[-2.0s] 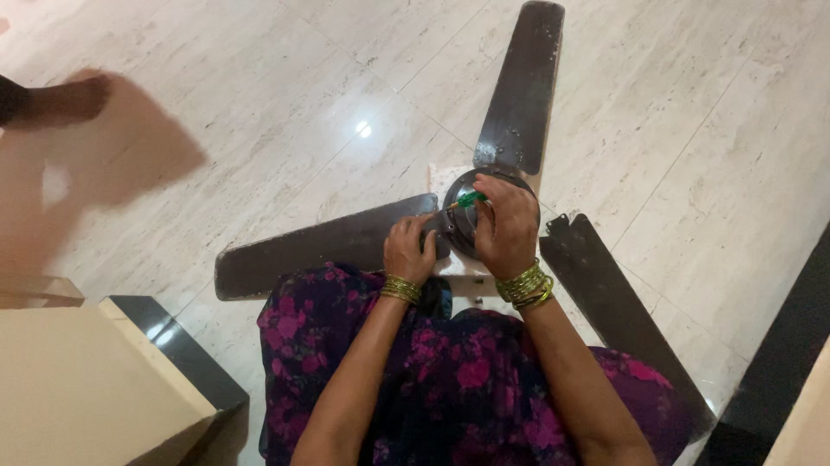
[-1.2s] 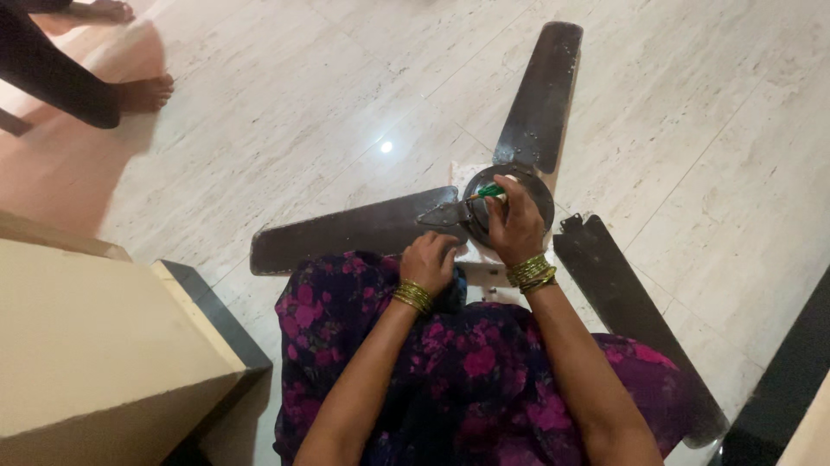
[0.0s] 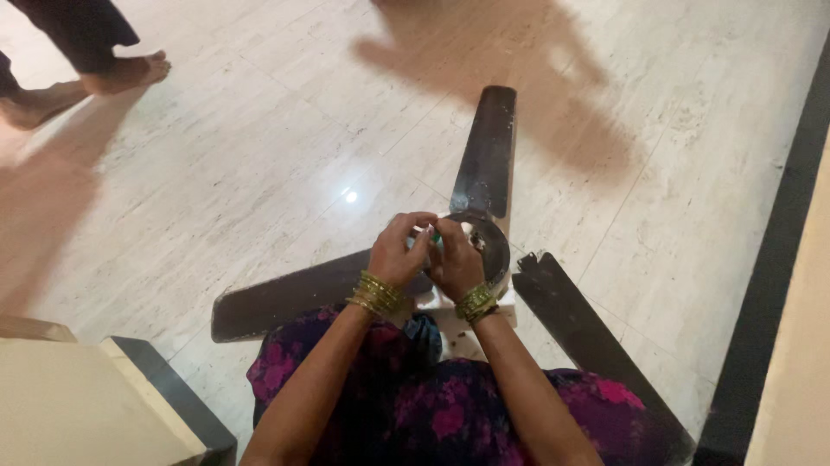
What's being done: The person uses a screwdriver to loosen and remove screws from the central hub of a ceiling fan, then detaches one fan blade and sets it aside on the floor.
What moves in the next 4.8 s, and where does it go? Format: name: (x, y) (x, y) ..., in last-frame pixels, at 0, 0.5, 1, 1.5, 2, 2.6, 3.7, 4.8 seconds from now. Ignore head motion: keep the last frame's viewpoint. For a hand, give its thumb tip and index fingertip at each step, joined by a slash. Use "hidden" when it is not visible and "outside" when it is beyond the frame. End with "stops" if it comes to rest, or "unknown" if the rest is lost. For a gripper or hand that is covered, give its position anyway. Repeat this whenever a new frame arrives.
green-handled screwdriver: (436, 238) (447, 220) (435, 211) (432, 214) (433, 214) (436, 210) (435, 211) (453, 207)
left hand: (428, 232)/(431, 218) (408, 224)/(409, 210) (403, 240)/(411, 220) (406, 239)/(412, 218) (404, 245)/(413, 221) (404, 241)/(413, 221) (404, 243)/(413, 223) (412, 237)/(417, 228)
right hand: (427, 240)/(435, 219) (435, 222)/(448, 206) (449, 210)/(446, 190) (442, 210)/(443, 195) (443, 211)/(450, 198) (450, 209)/(452, 193) (449, 208)/(448, 194) (474, 195)/(472, 186)

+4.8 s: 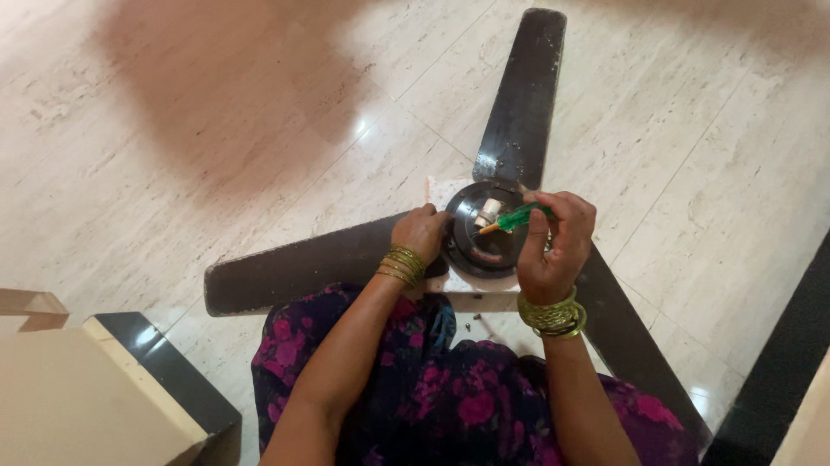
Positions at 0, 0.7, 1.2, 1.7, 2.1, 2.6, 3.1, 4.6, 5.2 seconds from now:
green-handled screwdriver: (510, 221) (574, 309) (586, 300) (587, 298) (599, 299) (600, 300) (604, 304) (618, 305) (588, 322)
dark brown fan blade: (318, 261) (318, 261) (318, 261) (318, 261) (318, 261) (318, 261) (336, 265) (707, 262) (679, 340)
left hand: (443, 229)/(450, 218) (450, 228)/(442, 220) (451, 223)/(441, 221) (457, 224)/(446, 220) (483, 309)/(481, 306) (482, 313)/(473, 307) (390, 257)/(395, 256) (405, 206)/(408, 200) (415, 215)/(419, 210)
right hand: (538, 210)/(538, 198) (612, 280)/(604, 261) (633, 270)/(626, 252) (632, 267)/(624, 250) (647, 268)/(641, 251) (644, 268)/(636, 250) (648, 264)/(633, 248) (695, 292)/(683, 290) (655, 335)/(644, 331)

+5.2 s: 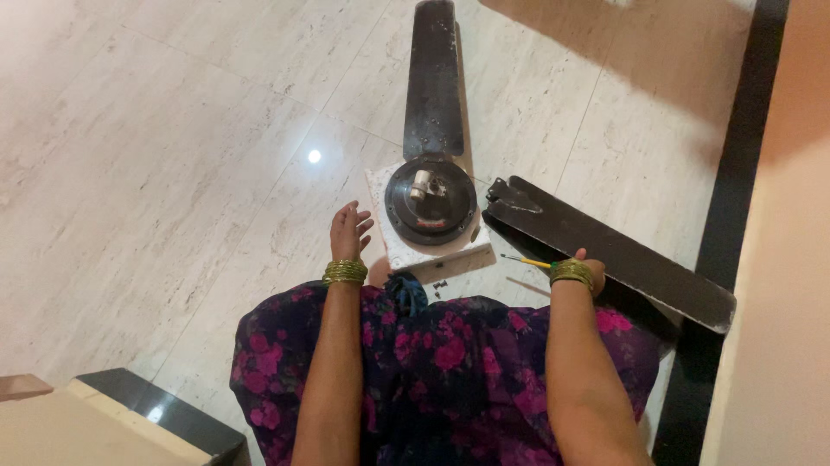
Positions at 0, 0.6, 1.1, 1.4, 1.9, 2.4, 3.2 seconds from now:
green-handled screwdriver: (542, 265) (540, 274) (486, 236) (486, 233) (463, 245) (474, 227) (471, 177)
ceiling fan motor hub with blade: (431, 201) (431, 201) (431, 201) (426, 202) (408, 200) stops
white foam block: (428, 215) (428, 215) (428, 215) (424, 214) (408, 211) stops
left hand: (351, 209)/(357, 204) (359, 211)/(362, 210) (392, 241)/(371, 228) (391, 235)/(374, 225) (366, 213)/(346, 213) (335, 236)/(325, 252) (356, 237)/(355, 254)
right hand: (600, 259)/(591, 259) (607, 268)/(600, 272) (480, 238)/(483, 220) (481, 237)/(482, 223) (456, 248)/(458, 239) (462, 226)/(467, 216) (463, 185)/(456, 176)

